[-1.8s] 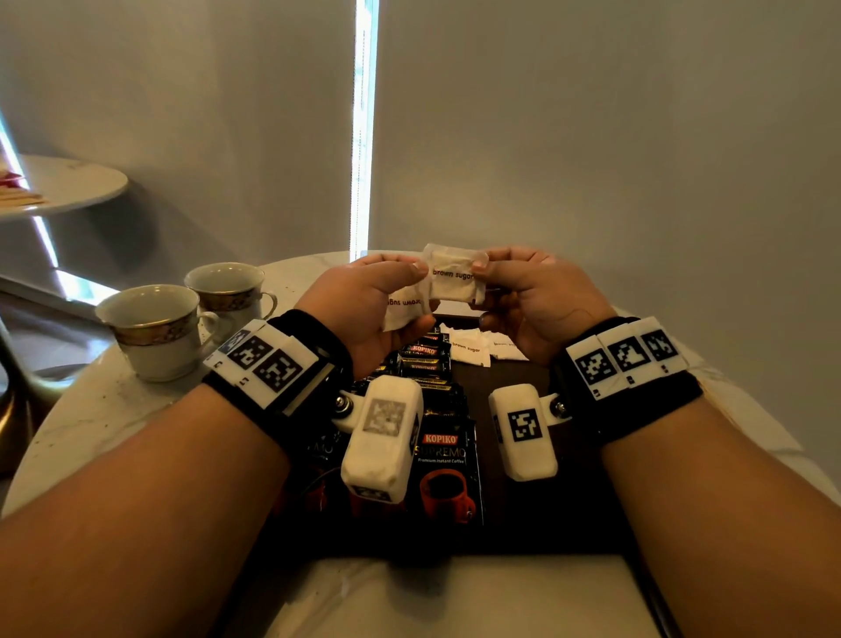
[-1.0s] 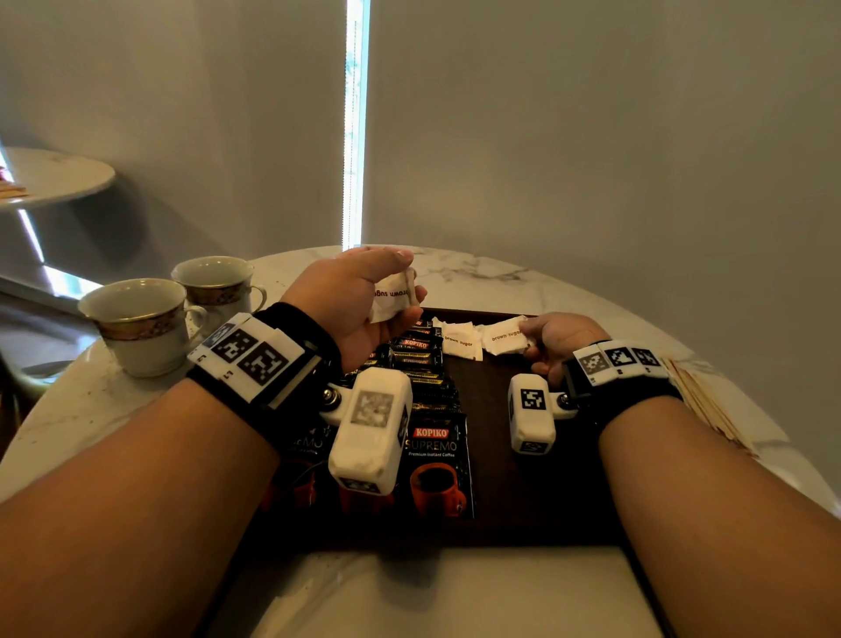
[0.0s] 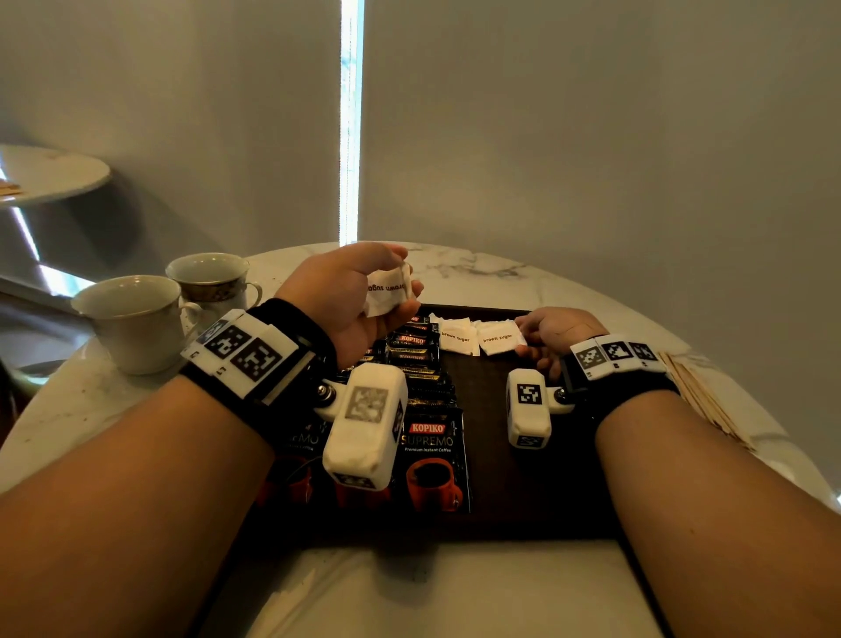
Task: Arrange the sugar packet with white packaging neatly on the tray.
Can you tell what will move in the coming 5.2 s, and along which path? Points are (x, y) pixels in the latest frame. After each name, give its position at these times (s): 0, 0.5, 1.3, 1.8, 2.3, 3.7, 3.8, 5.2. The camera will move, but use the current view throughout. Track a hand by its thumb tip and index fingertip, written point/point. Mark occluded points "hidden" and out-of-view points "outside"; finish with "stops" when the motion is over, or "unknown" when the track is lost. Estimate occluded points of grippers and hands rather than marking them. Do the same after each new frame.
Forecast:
white sugar packet: (386, 289) (405, 281) (426, 247) (424, 247) (450, 267) (420, 270) (429, 259) (461, 337)
left hand: (400, 266)/(408, 256) (392, 282)/(408, 258) (415, 265)/(407, 261) (411, 270)/(407, 256) (417, 250)/(411, 258) (402, 241)/(412, 260) (395, 240)/(408, 258) (389, 234)/(404, 250)
right hand: (528, 323)/(517, 326) (529, 309)/(525, 319) (444, 262)/(451, 261) (452, 252)/(450, 253) (468, 240)/(458, 235) (438, 261)/(433, 263) (450, 253)/(444, 259) (487, 343)/(470, 333)

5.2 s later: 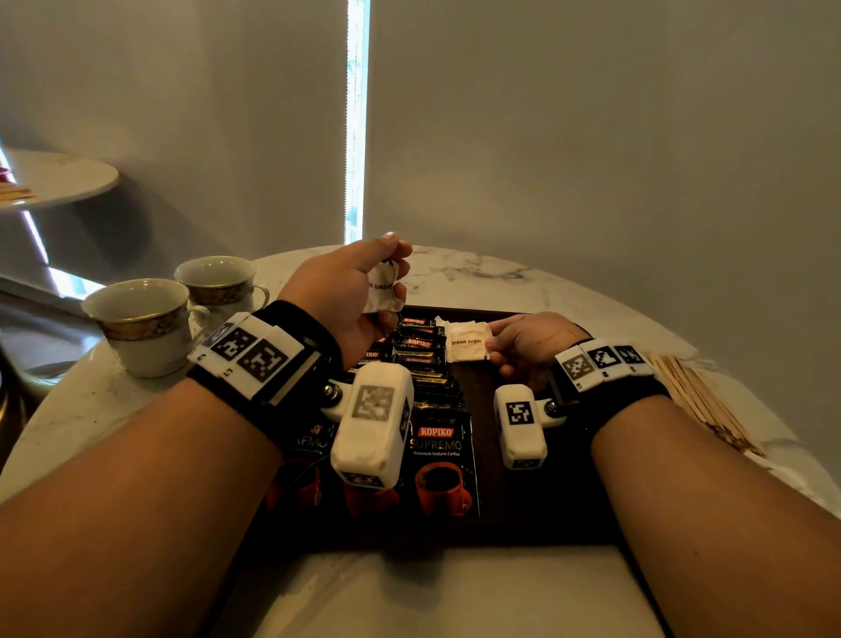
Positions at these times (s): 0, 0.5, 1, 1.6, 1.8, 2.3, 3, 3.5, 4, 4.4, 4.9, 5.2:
white sugar packet: (382, 285) (382, 288) (382, 286) (403, 273) (410, 255) (467, 290) (497, 320) (485, 314) (480, 304) (508, 286) (525, 341) (512, 348)
left hand: (397, 238)/(411, 254) (399, 243)/(412, 255) (402, 251)/(410, 253) (402, 284)/(425, 256) (422, 274)/(431, 257) (451, 304)/(449, 293) (459, 298)/(455, 293) (457, 284)/(447, 289) (455, 276)/(450, 286) (450, 279)/(449, 286) (434, 264)/(437, 274) (433, 263)/(438, 274)
right hand: (494, 346)/(476, 337) (496, 345)/(483, 335) (485, 327)/(480, 333) (484, 266)/(480, 275) (469, 252)/(470, 262) (489, 298)/(484, 301) (500, 295)/(482, 287) (490, 302)/(487, 304) (491, 300)/(474, 305) (514, 287)/(496, 285) (535, 352)/(529, 349) (536, 351)/(519, 344)

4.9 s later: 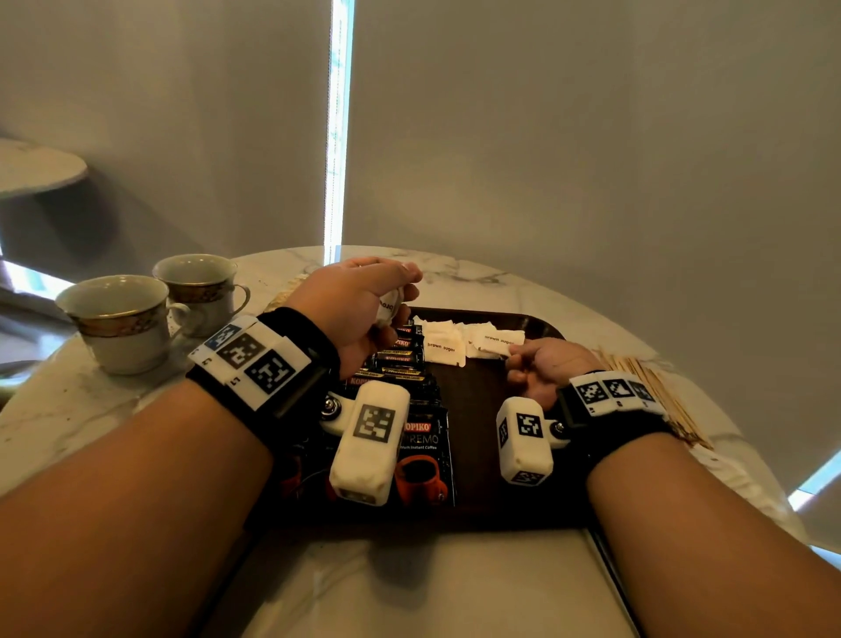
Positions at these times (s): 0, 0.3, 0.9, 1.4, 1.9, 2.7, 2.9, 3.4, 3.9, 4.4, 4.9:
white sugar packet: (499, 342) (486, 350) stops
white sugar packet: (388, 306) (388, 306) (389, 308) (389, 306) (418, 297) (454, 305) (466, 307) (465, 320) (458, 305) (460, 307) (489, 299)
white sugar packet: hidden hidden hidden hidden hidden (411, 331) (408, 333) (411, 330) (401, 322) (401, 319) (393, 312)
left hand: (415, 268)/(417, 277) (414, 267)/(419, 278) (413, 271)/(416, 280) (384, 292)/(397, 283) (421, 292)/(418, 274) (431, 321)/(440, 302) (428, 317)/(444, 303) (445, 311)/(441, 301) (438, 287)/(433, 289) (434, 279)/(436, 291) (413, 265)/(413, 275)
right hand: (509, 354)/(504, 351) (510, 353)/(494, 346) (506, 356)/(496, 344) (508, 343)/(504, 343) (512, 283)/(501, 293) (475, 303)/(475, 303) (489, 294)/(490, 292) (478, 282)/(461, 286) (481, 289)/(470, 290) (481, 290)/(478, 293) (498, 312)/(500, 301)

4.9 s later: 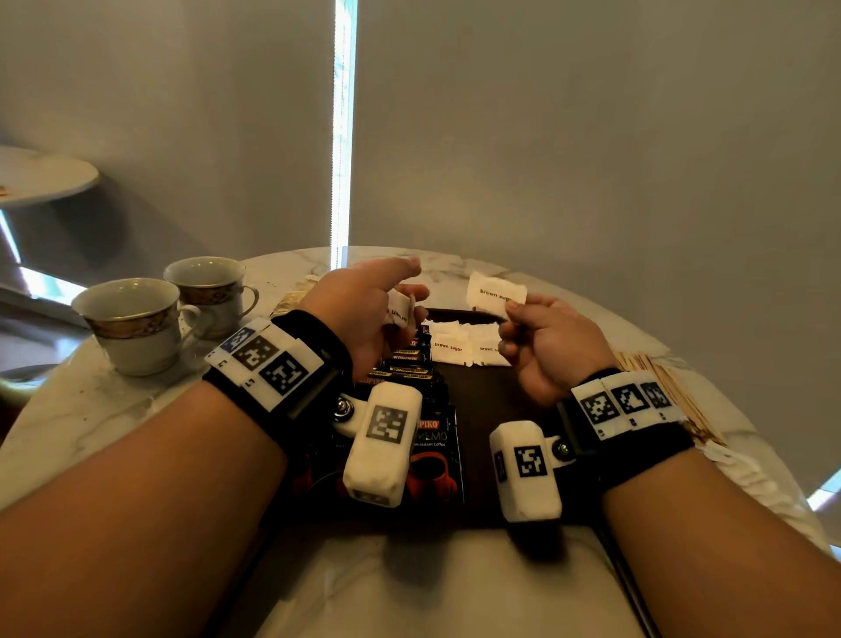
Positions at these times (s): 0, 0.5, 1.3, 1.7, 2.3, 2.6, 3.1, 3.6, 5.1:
white sugar packet: (495, 295) (464, 350) (454, 351) stops
white sugar packet: (399, 310) (396, 308) (398, 308) (397, 306) (437, 282) (448, 291) (462, 317) (454, 310) (462, 292)
left hand: (419, 263)/(419, 273) (420, 267)/(419, 273) (417, 271)/(417, 277) (404, 285)/(420, 276) (431, 286)/(433, 259) (445, 289)/(434, 273) (454, 303)/(454, 293) (448, 281)/(438, 282) (431, 307)/(428, 286)
right hand: (505, 309)/(506, 298) (487, 363)/(482, 349) (478, 350)/(466, 349) (482, 342)/(475, 345) (463, 307)/(458, 299) (460, 307)/(462, 303) (469, 295)/(458, 285) (473, 291)/(467, 297) (482, 296)/(493, 289)

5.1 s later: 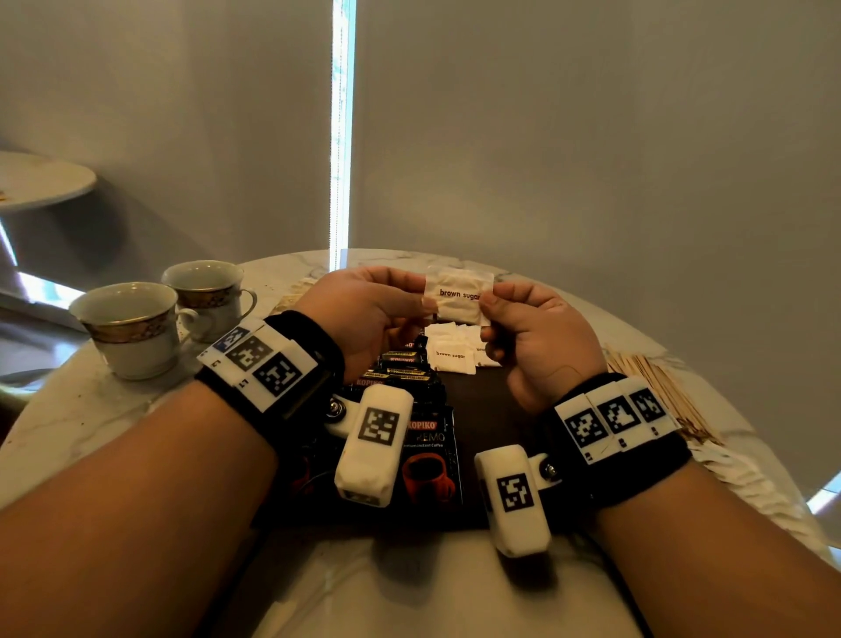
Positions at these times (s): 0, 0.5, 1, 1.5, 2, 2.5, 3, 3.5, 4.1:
white sugar packet: (459, 295) (526, 298) (501, 343) (493, 349) stops
left hand: (428, 309)/(425, 289) (414, 280)/(412, 270) (413, 276)/(414, 271) (416, 281)/(416, 275) (414, 282)/(415, 275) (413, 281)/(414, 274) (410, 277)/(411, 273) (403, 266)/(401, 271) (403, 268)/(401, 272)
right hand: (479, 298)/(490, 292) (541, 309)/(537, 298) (525, 355)/(513, 342) (521, 360)/(505, 345) (518, 360)/(502, 346) (514, 351)/(507, 348) (509, 323)/(499, 336) (469, 313)/(480, 318) (444, 339)/(458, 319)

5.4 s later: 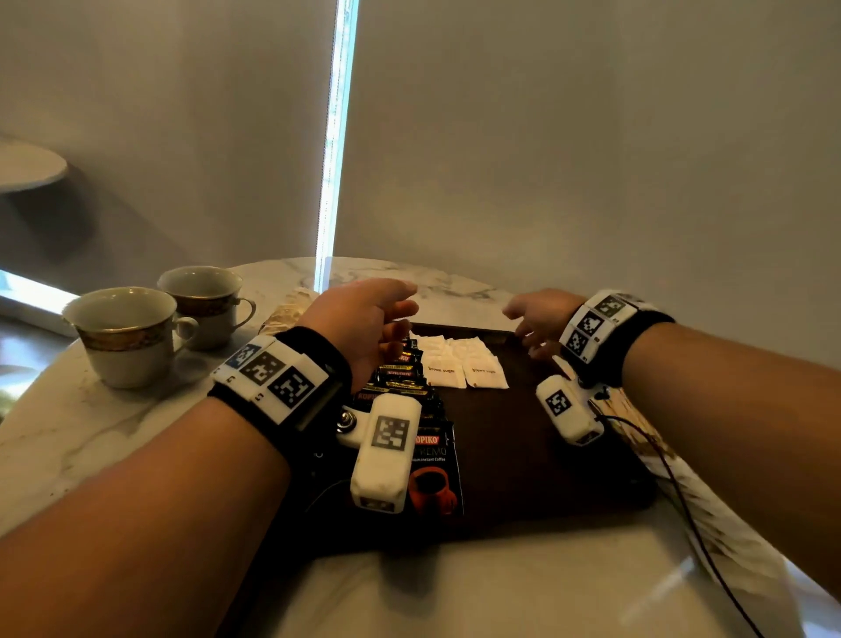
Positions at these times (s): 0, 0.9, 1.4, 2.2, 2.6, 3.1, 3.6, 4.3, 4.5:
bunch of white sugar packets: (727, 534) (727, 534) (734, 555) (707, 520) (700, 505) (704, 511) (702, 503) (514, 306) (454, 299)
left hand: (413, 286)/(410, 288) (495, 322)/(492, 320) (499, 326)/(493, 326) (500, 332)/(495, 335) (500, 334)/(496, 337) (500, 338)/(497, 340) (503, 341)/(494, 342) (463, 283)/(521, 358) (428, 253)/(499, 278)
right hand: (505, 312)/(510, 318) (749, 610)/(665, 468) (729, 603)/(665, 473) (696, 513)/(674, 475) (706, 512)/(689, 521) (713, 523)/(660, 478) (694, 495)/(672, 460) (501, 327)/(522, 267) (442, 343)/(457, 262)

